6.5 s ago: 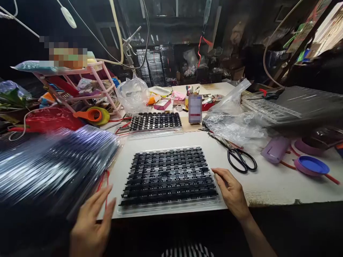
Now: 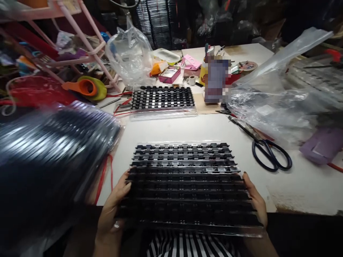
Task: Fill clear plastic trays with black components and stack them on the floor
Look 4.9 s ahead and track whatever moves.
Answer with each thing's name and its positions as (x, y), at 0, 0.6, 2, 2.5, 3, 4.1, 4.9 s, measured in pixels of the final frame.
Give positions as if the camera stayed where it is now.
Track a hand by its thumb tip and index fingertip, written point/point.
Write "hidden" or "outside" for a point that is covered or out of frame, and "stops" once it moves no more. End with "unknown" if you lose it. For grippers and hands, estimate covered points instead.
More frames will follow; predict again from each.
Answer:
clear tray filled with black components: (185, 183) (184, 179) (179, 174) (181, 172) (179, 171) (181, 166) (176, 167)
right hand: (228, 175)/(224, 177) (230, 178)/(230, 173) (228, 171)/(222, 163) (226, 171)/(217, 163) (226, 170)/(216, 167) (228, 176)/(223, 168) (229, 172)/(221, 166)

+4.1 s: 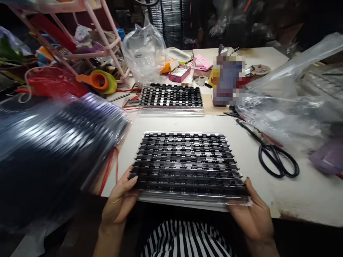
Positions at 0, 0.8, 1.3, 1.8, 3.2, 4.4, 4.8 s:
clear tray filled with black components: (186, 164) (182, 165) (188, 163) (190, 160) (183, 156) (187, 153) (188, 153)
left hand: (127, 176)/(126, 158) (128, 173)/(129, 158) (127, 173)/(128, 159) (129, 178)/(131, 162) (117, 167)/(120, 156) (120, 172)/(122, 158) (119, 171)/(121, 162)
right hand: (233, 178)/(229, 170) (235, 174)/(228, 168) (236, 176)/(228, 167) (241, 179)/(230, 170) (234, 175)/(229, 163) (237, 179)/(228, 168) (236, 179)/(228, 169)

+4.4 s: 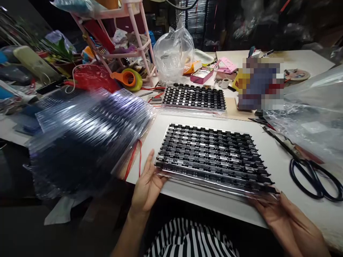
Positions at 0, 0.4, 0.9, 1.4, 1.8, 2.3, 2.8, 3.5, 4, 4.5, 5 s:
clear tray filled with black components: (211, 156) (212, 156) (210, 156) (208, 156) (205, 156) (204, 155) (208, 156) (212, 157) (210, 159) (214, 158) (214, 157)
left hand: (144, 164)/(145, 152) (143, 163)/(145, 155) (143, 163)/(146, 152) (145, 164)/(148, 150) (142, 163)/(150, 153) (139, 161)/(148, 152) (143, 162)/(150, 153) (143, 165)/(150, 162) (142, 165)/(148, 161) (142, 163)/(149, 163) (143, 163)/(147, 166)
right hand: (266, 191)/(254, 178) (265, 191)/(255, 179) (266, 189)/(259, 178) (267, 189)/(257, 172) (271, 191)/(253, 175) (273, 190)/(255, 179) (274, 191)/(256, 183) (276, 195)/(258, 191) (279, 196)/(259, 196) (275, 196)/(255, 190) (274, 199)/(256, 192)

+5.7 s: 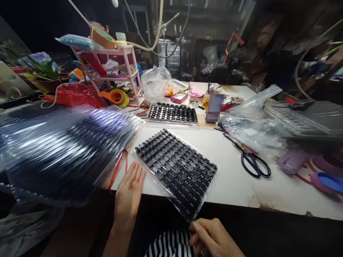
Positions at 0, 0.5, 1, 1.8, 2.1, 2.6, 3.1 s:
clear tray filled with black components: (177, 169) (175, 176) (184, 169) (181, 164) (179, 165) (180, 160) (180, 160)
left hand: (126, 171)/(127, 163) (139, 173)/(135, 162) (176, 144)/(175, 133) (135, 151)/(134, 147) (137, 146)/(137, 142) (130, 144)/(133, 140) (128, 144)/(130, 138)
right hand: (187, 217)/(181, 231) (203, 174)/(196, 173) (152, 224)/(144, 199) (219, 165)/(213, 164) (212, 158)/(207, 153) (222, 154)/(217, 149) (226, 156)/(221, 150)

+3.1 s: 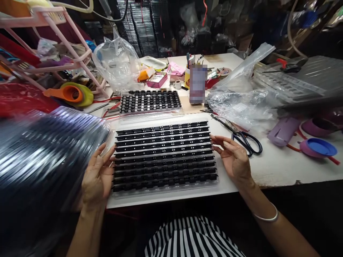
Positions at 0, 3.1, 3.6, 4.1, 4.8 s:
clear tray filled with black components: (164, 157) (173, 162) stops
empty clear ribbed plastic tray: (47, 150) (87, 183) (127, 156) (154, 137) (175, 153)
left hand: (91, 156)/(95, 146) (116, 167)/(119, 153) unknown
right hand: (214, 143)/(208, 138) outside unknown

